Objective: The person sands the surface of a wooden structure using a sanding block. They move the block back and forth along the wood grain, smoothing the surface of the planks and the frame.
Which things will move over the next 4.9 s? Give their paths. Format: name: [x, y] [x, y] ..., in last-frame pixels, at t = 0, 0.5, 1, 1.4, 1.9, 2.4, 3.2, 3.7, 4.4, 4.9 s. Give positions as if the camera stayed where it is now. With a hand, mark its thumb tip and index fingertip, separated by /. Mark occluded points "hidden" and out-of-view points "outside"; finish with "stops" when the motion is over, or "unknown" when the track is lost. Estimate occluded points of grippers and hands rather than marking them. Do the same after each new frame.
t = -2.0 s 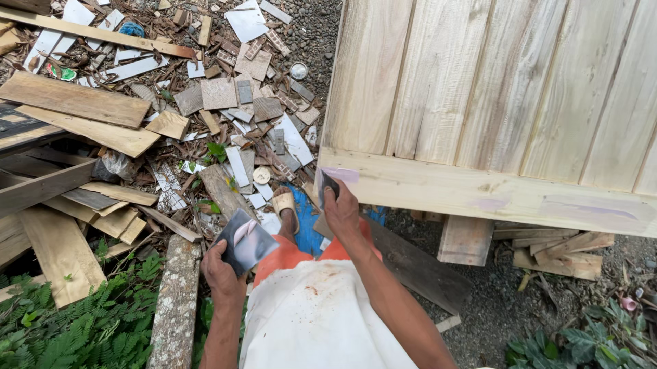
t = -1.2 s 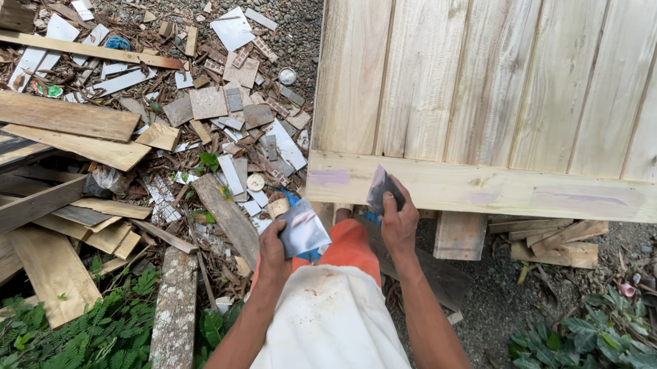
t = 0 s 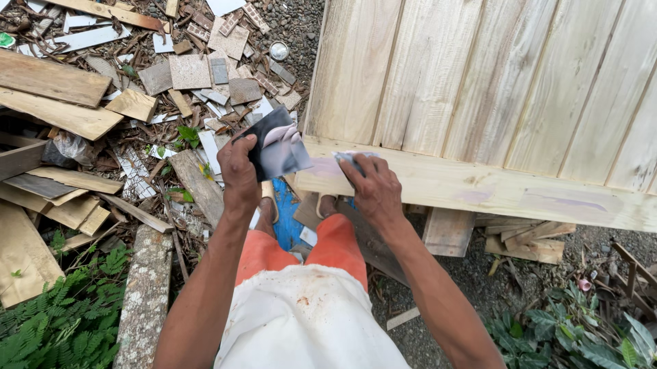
wide dark metal putty scraper: [275, 144] [240, 190] [238, 183] [237, 181] [236, 189] [242, 196] [227, 209] [221, 216] stops
smaller gray metal putty scraper: [353, 162] [323, 154] [337, 156] [339, 153] [348, 165] [360, 162] [357, 167] [355, 170] [391, 165] [375, 150]
left hand: [250, 136]/[264, 140] [213, 188]/[225, 179] [208, 180]/[217, 177] [204, 178]/[212, 177] [206, 186]/[216, 182] [216, 192]/[225, 185] [197, 205]/[209, 195] [191, 211]/[202, 205] stops
right hand: [355, 184]/[342, 160] [331, 172]/[315, 147] [345, 183]/[325, 160] [343, 184]/[323, 160] [353, 190]/[336, 164] [361, 182]/[357, 155] [300, 111]/[314, 96] [365, 188]/[359, 163] [386, 177]/[387, 162] [372, 158]/[375, 138]

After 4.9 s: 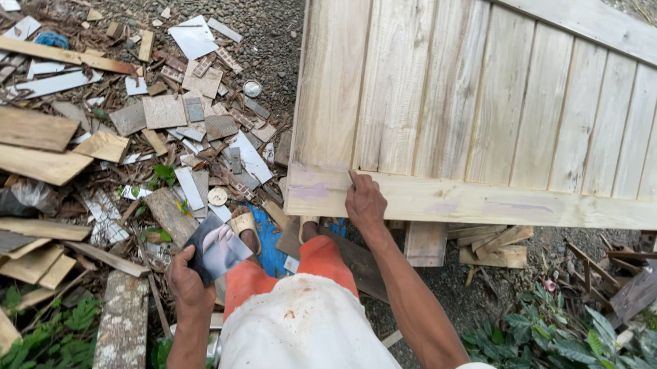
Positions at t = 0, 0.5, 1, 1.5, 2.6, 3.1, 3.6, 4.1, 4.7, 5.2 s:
wide dark metal putty scraper: [217, 248] [223, 248] [310, 221] [358, 204] [316, 240] [338, 246] [344, 247] [349, 238] [376, 202] [347, 208]
smaller gray metal putty scraper: [352, 178] [343, 179] [344, 231] [423, 208] [364, 168] [367, 167] [368, 170] [376, 171] [394, 177] [380, 172]
left hand: [188, 250]/[199, 239] [194, 246]/[203, 240] [286, 216]/[293, 212] [348, 188]/[354, 184] [299, 251]/[302, 238] [324, 254]/[332, 243] [333, 257]/[317, 241] [338, 244]/[339, 233] [367, 199]/[366, 194] [335, 214]/[339, 205]
right hand: [350, 186]/[351, 168] [343, 193]/[342, 176] [346, 247]/[348, 223] [431, 228]/[422, 214] [382, 176]/[362, 182] [390, 178]/[366, 180] [377, 185]/[360, 179] [391, 183]/[372, 186] [409, 185]/[390, 187] [394, 185]/[378, 186]

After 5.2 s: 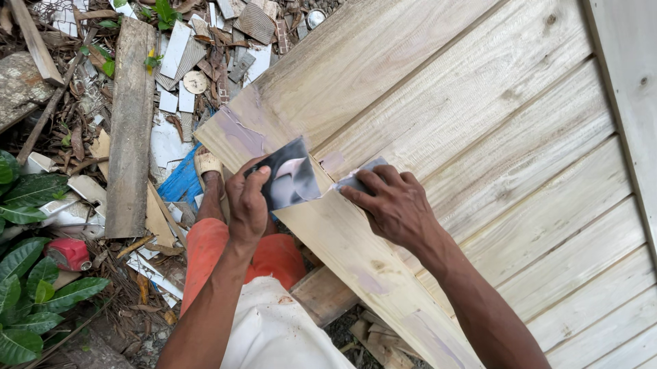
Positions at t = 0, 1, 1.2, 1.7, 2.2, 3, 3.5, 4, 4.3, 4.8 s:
wide dark metal putty scraper: [284, 176] [266, 185] [266, 180] [271, 184] [318, 186] [283, 158] [258, 181] [245, 186] [244, 189] [250, 190]
smaller gray metal putty scraper: [360, 175] [350, 145] [364, 160] [342, 158] [355, 188] [365, 172] [355, 160] [350, 139] [357, 154] [375, 171]
left hand: [262, 168]/[281, 164] [239, 177]/[257, 180] [240, 179]/[247, 177] [253, 187]/[248, 180] [306, 174]/[322, 167] [253, 155]/[270, 153] [232, 185]/[231, 181] [206, 183]/[225, 178] [209, 186]/[229, 179] [215, 184]/[238, 173]
right hand: [361, 203]/[343, 188] [353, 178]/[330, 157] [366, 193]/[343, 172] [354, 175]/[338, 154] [379, 212]/[354, 190] [367, 200]/[345, 178] [361, 192]/[336, 176] [357, 165]/[332, 149] [359, 184]/[337, 167] [377, 195]/[355, 181]

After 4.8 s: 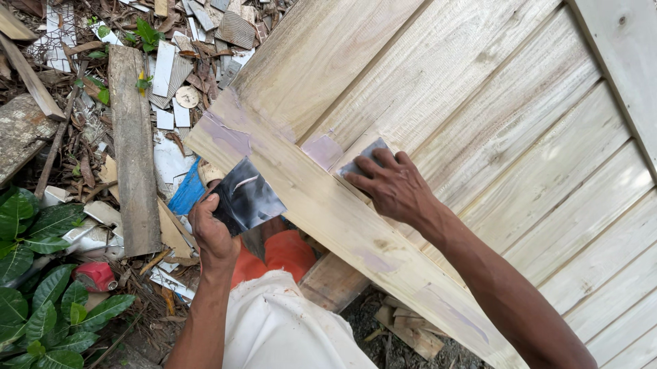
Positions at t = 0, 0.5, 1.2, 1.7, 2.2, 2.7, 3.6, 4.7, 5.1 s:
wide dark metal putty scraper: [244, 198] [248, 201] [251, 202] [248, 210] [247, 209] [279, 222] [259, 224] [249, 225] [253, 219]
smaller gray metal putty scraper: [365, 163] [353, 149] [332, 151] [334, 146] [339, 139] [395, 174] [357, 147] [356, 159] [367, 156]
left hand: [209, 196]/[231, 182] [215, 200]/[228, 196] [224, 203]/[226, 198] [214, 209]/[230, 189] [214, 208]/[227, 181] [253, 218]/[265, 211] [234, 228]/[239, 219] [219, 223]/[226, 209] [224, 218]/[238, 214]
right hand: [370, 187]/[347, 176] [355, 179]/[336, 168] [346, 163]/[329, 148] [348, 154]/[330, 146] [345, 162]/[326, 159] [384, 200]/[367, 198] [357, 169]/[339, 150] [368, 184]/[339, 174] [378, 182]/[348, 171]

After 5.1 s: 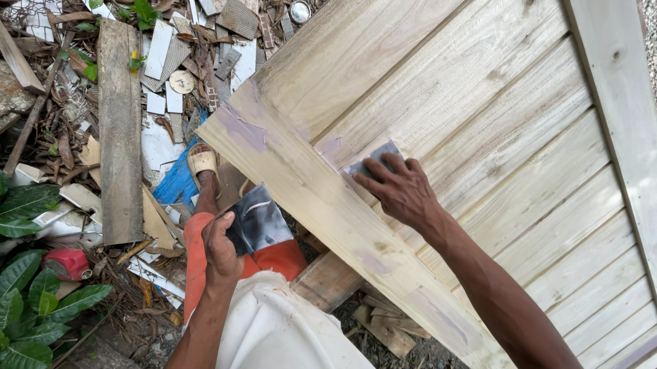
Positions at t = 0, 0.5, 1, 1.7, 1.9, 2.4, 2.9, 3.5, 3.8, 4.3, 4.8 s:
wide dark metal putty scraper: [255, 220] [279, 217] [285, 208] [296, 207] [335, 196] [335, 185] [349, 223] [266, 237] [267, 242] [271, 247] [273, 239]
smaller gray metal putty scraper: [374, 164] [380, 148] [399, 141] [380, 195] [380, 197] [395, 232] [381, 231] [392, 139] [401, 145] [401, 131] [392, 165]
left hand: [225, 218]/[240, 214] [253, 210]/[267, 201] [257, 203]/[270, 192] [272, 194]/[281, 181] [317, 207]/[309, 189] [308, 184]/[326, 168] [345, 218]/[361, 205] [241, 238]/[247, 229] [239, 245]/[243, 233] [245, 254]/[245, 244] [251, 243]/[250, 231]
right hand: [382, 190]/[354, 178] [381, 179]/[363, 163] [401, 161]/[382, 150] [377, 200]/[364, 178] [383, 213]/[385, 185] [403, 235]/[397, 218] [389, 230]/[383, 214] [397, 167]/[374, 152] [402, 168]/[379, 160] [407, 166]/[384, 146] [393, 184]/[373, 170]

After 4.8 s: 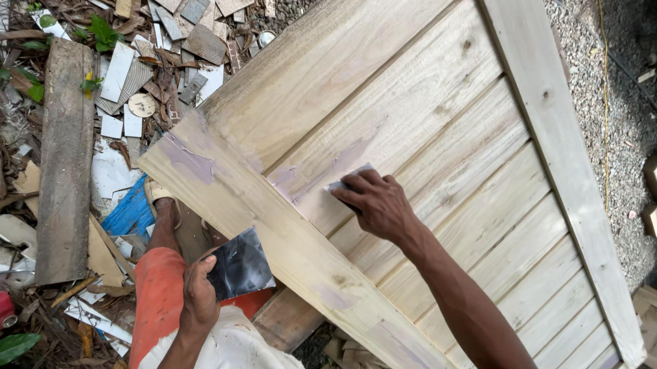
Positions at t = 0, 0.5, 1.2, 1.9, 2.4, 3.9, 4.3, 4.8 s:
wide dark metal putty scraper: [238, 265] [278, 249] [256, 250] [201, 253] [199, 249] [191, 257] [186, 254] [185, 260]
smaller gray metal putty scraper: [351, 182] [312, 248] [315, 238] [312, 202] [321, 195] [344, 177] [317, 183] [318, 197]
left hand: [215, 272]/[214, 259] [255, 242]/[268, 230] [242, 244]/[257, 231] [171, 259]/[189, 240] [169, 253]/[188, 240] [160, 256]/[167, 228] [152, 256]/[162, 236] [154, 268]/[159, 232]
right hand: [354, 201]/[333, 189] [316, 261]/[309, 236] [319, 269]/[296, 255] [320, 228]/[295, 218] [331, 220]/[303, 210] [353, 203]/[326, 193] [326, 203]/[316, 178] [324, 219]/[303, 209]

